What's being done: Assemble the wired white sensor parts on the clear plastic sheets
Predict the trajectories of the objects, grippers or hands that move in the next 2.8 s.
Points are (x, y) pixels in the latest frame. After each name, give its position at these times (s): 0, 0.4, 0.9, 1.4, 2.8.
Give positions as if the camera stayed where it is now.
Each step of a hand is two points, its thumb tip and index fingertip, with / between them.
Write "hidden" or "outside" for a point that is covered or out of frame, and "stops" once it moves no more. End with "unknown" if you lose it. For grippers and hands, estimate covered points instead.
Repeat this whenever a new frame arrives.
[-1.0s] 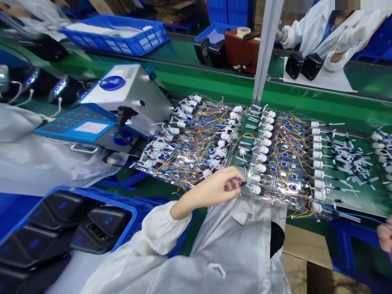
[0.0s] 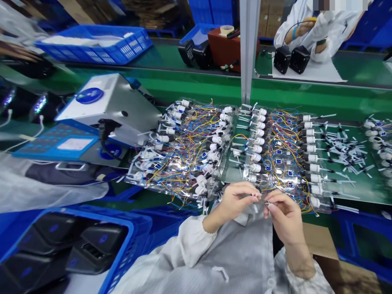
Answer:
left hand: (258, 199)/(259, 198) (259, 200)/(260, 198) (258, 199)/(260, 198) (257, 199)/(259, 198) (234, 179)/(240, 172)
right hand: (269, 206)/(270, 204) (267, 200)/(267, 199) (263, 200)/(260, 200) (263, 201)/(261, 200) (270, 201)/(268, 200)

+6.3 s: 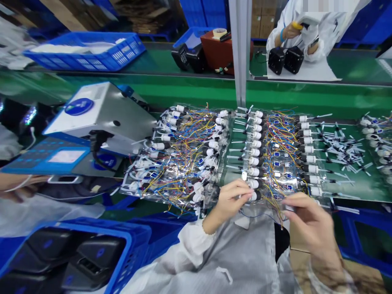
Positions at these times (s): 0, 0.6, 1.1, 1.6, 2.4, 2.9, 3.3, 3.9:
left hand: (250, 195)/(253, 193) (257, 202)/(259, 199) (256, 199)/(258, 197) (258, 199)/(259, 198) (256, 200)/(261, 200) (258, 202)/(259, 197) (257, 201)/(259, 200) (257, 201)/(260, 203)
right hand: (287, 210)/(288, 205) (262, 202)/(260, 200) (267, 201)/(267, 200) (263, 201)/(262, 200) (264, 202)/(262, 202) (264, 202)/(263, 202) stops

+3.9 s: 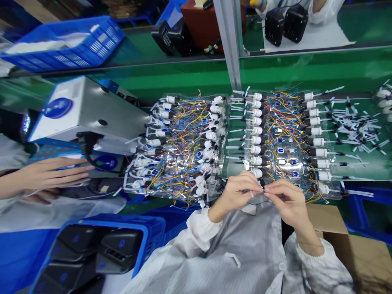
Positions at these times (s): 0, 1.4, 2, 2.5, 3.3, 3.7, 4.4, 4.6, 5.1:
white sensor with yellow and blue wires: (257, 161) (257, 161) (257, 161) (256, 162) (256, 176) (242, 189) (131, 241) (69, 255) (126, 207)
left hand: (262, 191)/(264, 193) (255, 211)/(257, 209) (231, 193)/(234, 191) (244, 162)/(241, 155) (232, 177)/(228, 173) (196, 207)/(197, 198) unknown
right hand: (266, 193)/(265, 193) (271, 205)/(268, 201) (272, 193)/(264, 185) (268, 196)/(263, 188) (272, 192)/(264, 188) (273, 204)/(268, 194) (264, 171)/(258, 172) (270, 164)/(263, 166) (281, 165)/(278, 167)

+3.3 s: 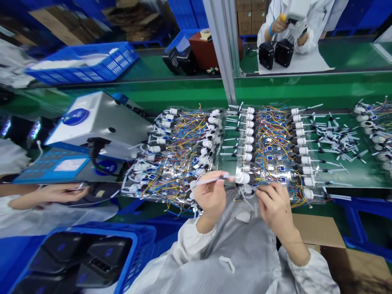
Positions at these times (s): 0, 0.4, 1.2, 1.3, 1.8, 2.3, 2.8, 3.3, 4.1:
white sensor with yellow and blue wires: (243, 178) (228, 186) (124, 237) (68, 245) (126, 198) (158, 190) (155, 190) (159, 188) (160, 192)
left hand: (221, 178)/(219, 175) (187, 198)/(188, 191) unknown
right hand: (261, 196)/(253, 192) (261, 207)/(256, 197) (253, 175)/(247, 177) (257, 169)/(251, 170) (267, 170)/(265, 172) (272, 177)/(265, 173) (263, 178)/(262, 173) (270, 177)/(262, 176) (269, 175)/(268, 171)

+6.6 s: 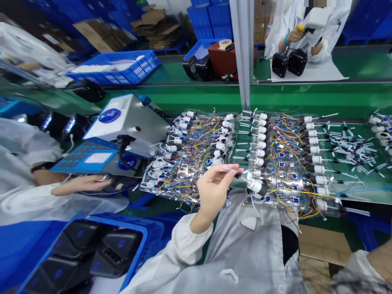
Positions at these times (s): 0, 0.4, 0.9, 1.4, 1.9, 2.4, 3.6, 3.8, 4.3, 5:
white sensor with yellow and blue wires: (255, 185) (259, 174) stops
left hand: (233, 170)/(231, 168) (246, 170)/(246, 169) (257, 178)/(259, 177) (256, 179)/(257, 179) (257, 179)/(257, 180) (258, 183)/(258, 181) (228, 184)/(240, 189) (233, 199)/(234, 211) (248, 204)/(256, 200) (222, 174)/(219, 185)

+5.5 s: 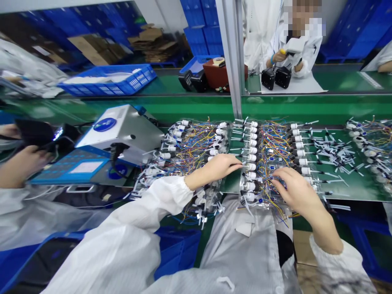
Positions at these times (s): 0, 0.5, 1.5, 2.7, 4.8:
white sensor with yellow and blue wires: (251, 167) (246, 153) (240, 149) (242, 155) (251, 163)
left hand: (241, 167)/(241, 166) (232, 141)/(235, 146) (228, 131)/(230, 136) (226, 139)/(229, 142) (240, 159)/(239, 155)
right hand: (275, 180)/(271, 177) (274, 173)/(270, 172) (271, 196)/(269, 201) (269, 185)/(268, 187) (366, 166)/(382, 163)

